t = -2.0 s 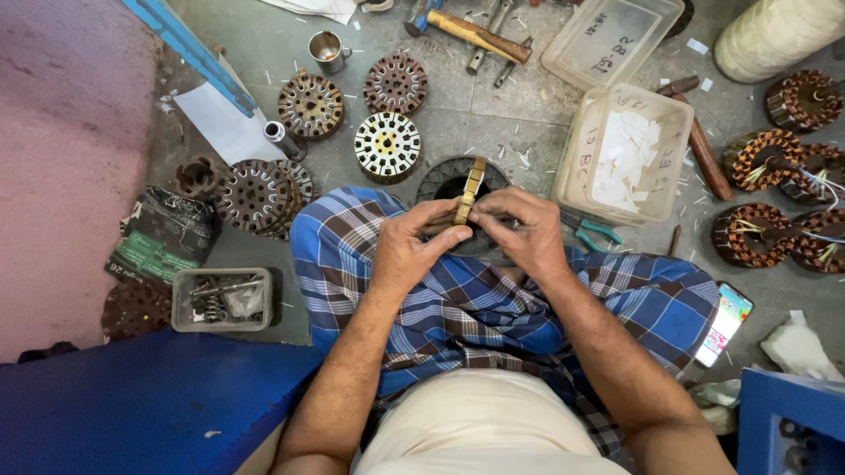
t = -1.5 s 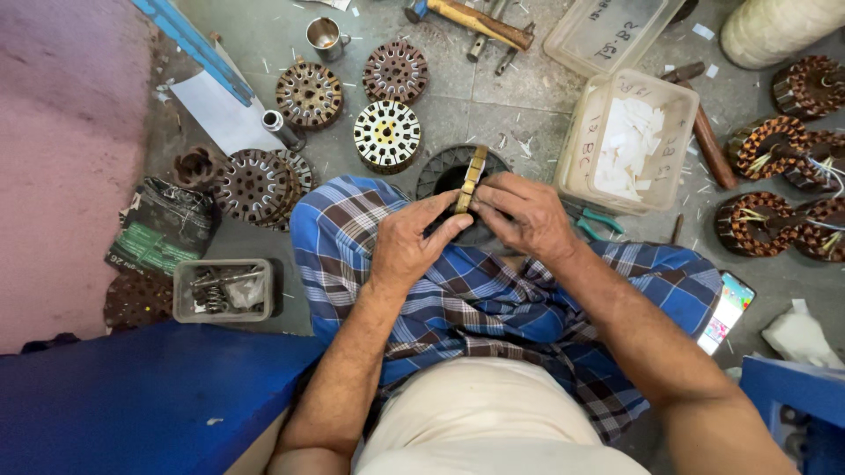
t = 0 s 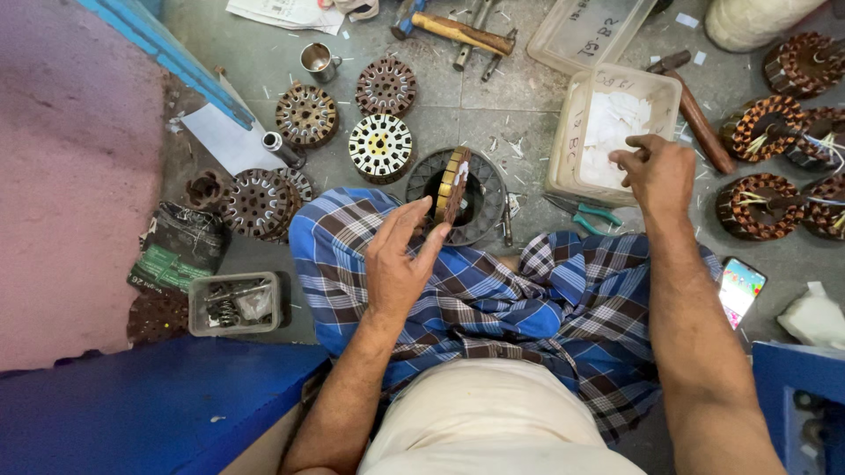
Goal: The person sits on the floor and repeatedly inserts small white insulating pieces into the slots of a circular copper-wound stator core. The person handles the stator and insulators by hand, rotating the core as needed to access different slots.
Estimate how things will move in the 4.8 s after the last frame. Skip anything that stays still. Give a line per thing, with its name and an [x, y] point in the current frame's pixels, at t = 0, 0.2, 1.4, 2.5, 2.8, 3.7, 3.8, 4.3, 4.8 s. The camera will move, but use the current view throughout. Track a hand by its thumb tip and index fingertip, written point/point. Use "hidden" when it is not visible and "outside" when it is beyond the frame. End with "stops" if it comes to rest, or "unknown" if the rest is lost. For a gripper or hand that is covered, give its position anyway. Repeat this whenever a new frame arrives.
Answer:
slotted circular stator core with brass-colored rim: [452, 187] [450, 188] [448, 183] [439, 195] [444, 194] [506, 149] stops
small white insulating piece: hidden hidden [492, 200] [492, 204] [485, 211] [533, 160] [534, 161] [515, 210] [514, 218]
left hand: [446, 227]/[430, 202] [446, 229]/[436, 213] [448, 220]/[436, 180] [456, 227]/[428, 201] [455, 228]/[434, 204] [513, 177]/[498, 158] [514, 181]/[495, 160] [509, 215]/[507, 201] [507, 213]/[502, 212]
right hand: [613, 157]/[629, 143] [629, 154]/[631, 150] [500, 207]/[504, 189] [494, 211]/[497, 197] [491, 216]/[495, 203] [537, 164]/[540, 157] [538, 169]/[544, 161] [526, 212]/[525, 205] [522, 230]/[520, 209]

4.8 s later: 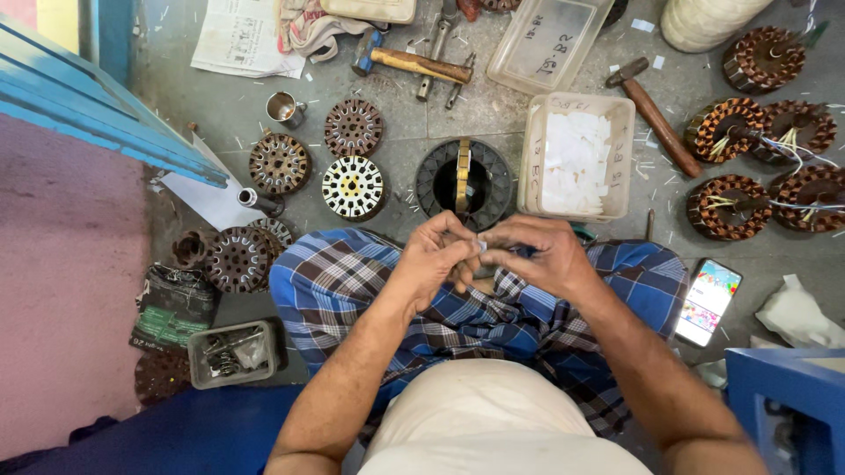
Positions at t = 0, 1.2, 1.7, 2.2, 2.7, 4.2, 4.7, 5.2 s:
small white insulating piece: [482, 245] [473, 178] [480, 186] hidden hidden [494, 242] [491, 231] [482, 257]
left hand: [475, 241]/[470, 240] [462, 213]/[455, 180] [471, 213]/[463, 186] [471, 215]/[465, 186] [471, 214]/[464, 184] [486, 248]/[489, 244] [483, 244]/[481, 230] [478, 254]/[476, 252]
right hand: [491, 257]/[487, 236] [475, 186]/[478, 166] [490, 189]/[488, 179] [484, 191]/[485, 182] [481, 194]/[482, 184] [506, 247]/[487, 229] [501, 237]/[505, 226] [487, 259]/[489, 249]

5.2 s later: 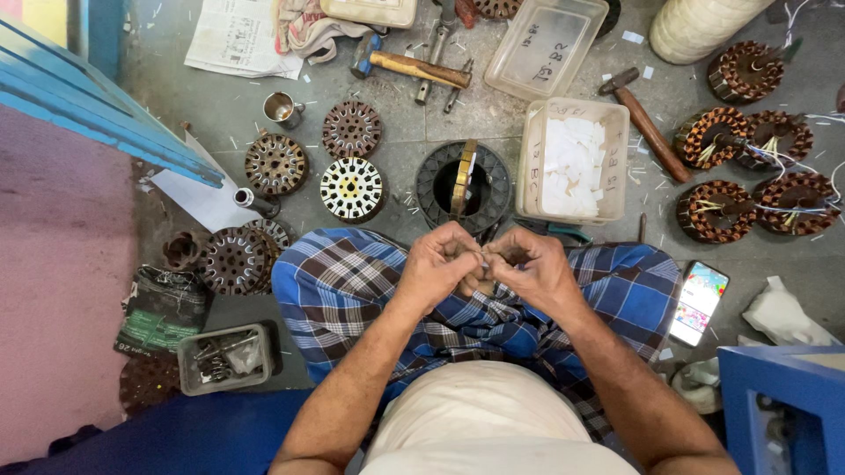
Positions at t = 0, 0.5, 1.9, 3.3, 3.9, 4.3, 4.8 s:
small white insulating piece: [482, 257] [480, 201] [470, 188] hidden hidden hidden hidden
left hand: [478, 255]/[475, 252] [471, 219]/[448, 197] [462, 208]/[456, 185] [466, 211]/[453, 180] [466, 211]/[455, 187] [460, 209]/[451, 186] [461, 224]/[448, 217]
right hand: [487, 260]/[489, 250] [487, 211]/[488, 197] [478, 191]/[477, 185] [480, 203]/[478, 185] [556, 201]/[561, 184] [568, 186]/[573, 174] [538, 210]/[539, 198]

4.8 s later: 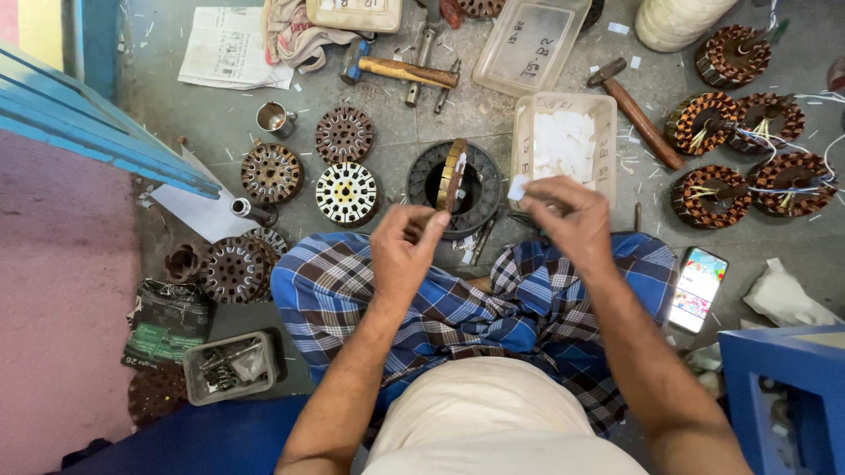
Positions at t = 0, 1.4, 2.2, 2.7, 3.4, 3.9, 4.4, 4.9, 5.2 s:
small white insulating piece: [518, 187] [457, 186] [456, 189] [458, 188] [456, 187] hidden hidden hidden hidden
left hand: [450, 220]/[437, 214] [444, 208]/[434, 194] [446, 213]/[441, 195] [446, 205]/[442, 185] [447, 205]/[442, 181] [449, 207]/[445, 186] [445, 209]/[437, 185] [446, 209]/[436, 184] [453, 207]/[440, 177]
right hand: [526, 202]/[526, 191] [465, 190]/[465, 181] [460, 187]/[462, 177] [466, 191]/[466, 183] [462, 187]/[463, 178] [462, 193]/[462, 185] [462, 199]/[459, 187] stops

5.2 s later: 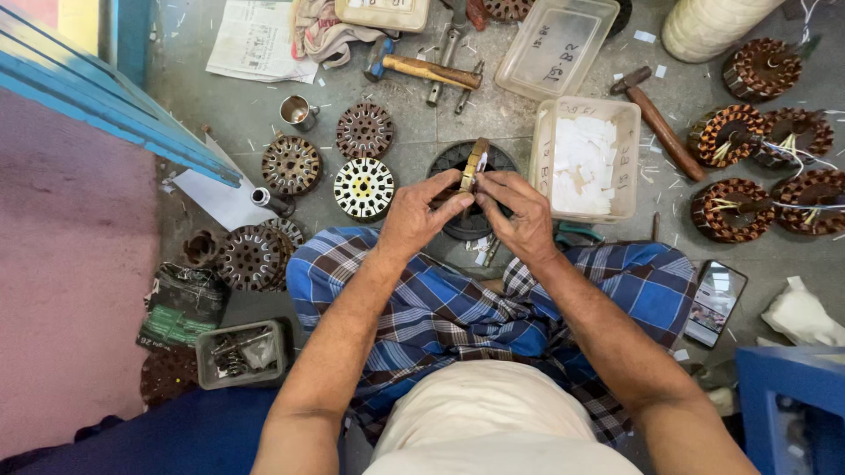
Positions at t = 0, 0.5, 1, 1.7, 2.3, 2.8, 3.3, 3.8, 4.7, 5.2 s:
small white insulating piece: hidden hidden hidden hidden [525, 201] [490, 246] [481, 228] [469, 193] [471, 194] [473, 187]
left hand: [470, 201]/[458, 172] [467, 198]/[452, 172] [473, 211]/[460, 180] [470, 205]/[454, 187] [482, 217]/[473, 202] [490, 243]/[487, 238] [474, 225]/[474, 220] [464, 207]/[456, 181] [465, 208]/[458, 182] [460, 199]/[459, 182]
right hand: [480, 197]/[479, 175] [483, 195]/[476, 177] [520, 182]/[519, 164] [567, 187]/[573, 178] [535, 206]/[537, 193] [498, 242]/[498, 237] [490, 236]/[488, 219] [479, 190]/[479, 179] stops

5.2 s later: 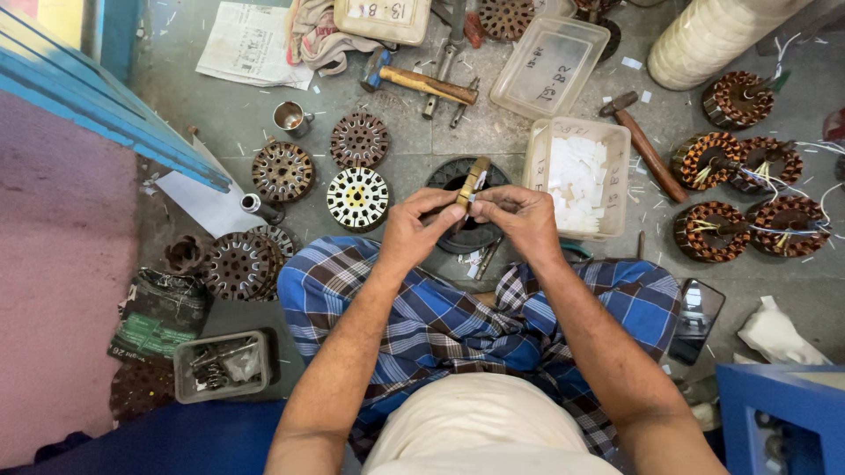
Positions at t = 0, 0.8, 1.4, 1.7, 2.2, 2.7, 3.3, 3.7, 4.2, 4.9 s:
left hand: [460, 211]/[459, 194] [461, 214]/[458, 195] [460, 207]/[453, 185] [463, 214]/[455, 187] [463, 212]/[456, 187] [469, 210]/[461, 187] [466, 210]/[454, 189] [466, 216]/[455, 196] [459, 222]/[447, 198] [488, 249]/[488, 238]
right hand: [480, 203]/[479, 196] [473, 207]/[476, 198] [488, 211]/[488, 189] [477, 215]/[478, 192] [472, 223]/[476, 190] [484, 210]/[482, 188] [565, 194]/[573, 175] [568, 198]/[570, 188] [566, 200]/[567, 188] [570, 192]/[574, 181]

